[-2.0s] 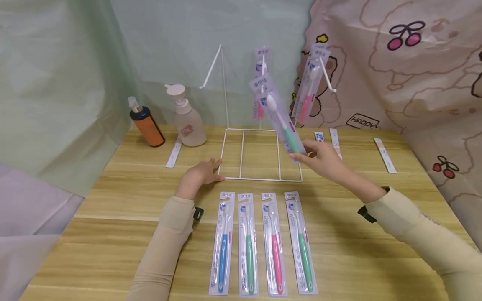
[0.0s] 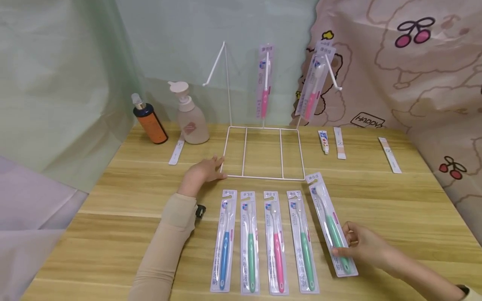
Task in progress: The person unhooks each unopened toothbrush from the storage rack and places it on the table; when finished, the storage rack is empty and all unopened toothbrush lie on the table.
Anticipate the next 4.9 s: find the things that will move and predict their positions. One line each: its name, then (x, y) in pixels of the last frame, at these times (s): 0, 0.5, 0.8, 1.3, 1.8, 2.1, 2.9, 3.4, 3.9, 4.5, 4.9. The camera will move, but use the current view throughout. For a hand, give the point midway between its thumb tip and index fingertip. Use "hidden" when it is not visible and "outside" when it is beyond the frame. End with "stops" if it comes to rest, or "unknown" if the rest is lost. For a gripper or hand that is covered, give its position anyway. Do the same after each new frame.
packaged green toothbrush: (330, 223) (332, 238) (331, 236) (329, 239) stops
right hand: (329, 247) (330, 261) (331, 263) (333, 268) (332, 261) (325, 224) (285, 143) (261, 116) (257, 102) (253, 105) (251, 118)

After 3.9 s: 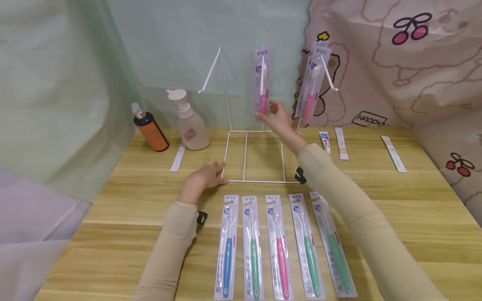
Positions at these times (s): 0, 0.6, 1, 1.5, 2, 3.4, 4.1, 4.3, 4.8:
packaged pink toothbrush: (262, 84) (260, 86) (260, 97) (259, 126) (260, 139) (300, 180) (354, 218) (360, 227) (361, 241)
right hand: (255, 106) (251, 108) (249, 122) (247, 154) (251, 171) (293, 209) (343, 225) (351, 236) (351, 248)

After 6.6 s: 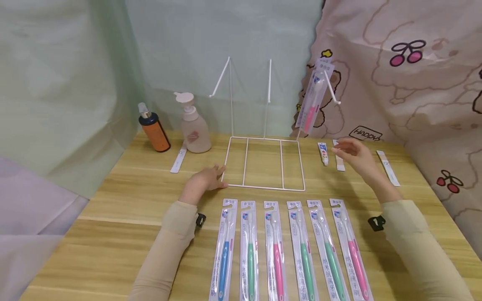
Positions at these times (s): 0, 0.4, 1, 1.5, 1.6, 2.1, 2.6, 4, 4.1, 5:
packaged pink toothbrush: (316, 99) (316, 99) (316, 99) (318, 104) (319, 105) (320, 121) (323, 137) (345, 165) (349, 172) (382, 234)
right hand: (329, 145) (317, 123) (299, 113) (301, 123) (302, 125) (301, 145) (302, 164) (330, 195) (336, 198) (376, 238)

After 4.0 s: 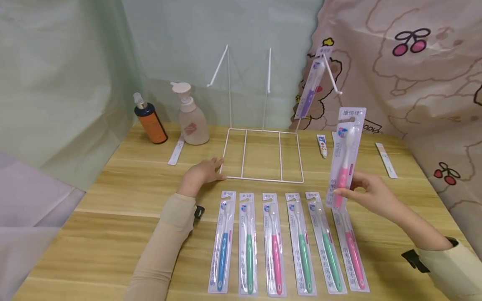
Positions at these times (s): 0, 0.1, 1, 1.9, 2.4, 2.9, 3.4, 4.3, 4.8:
packaged pink toothbrush: (346, 158) (349, 165) (379, 227) (376, 242) (375, 243) (374, 243) stops
right hand: (329, 189) (335, 192) (373, 231) (375, 243) unknown

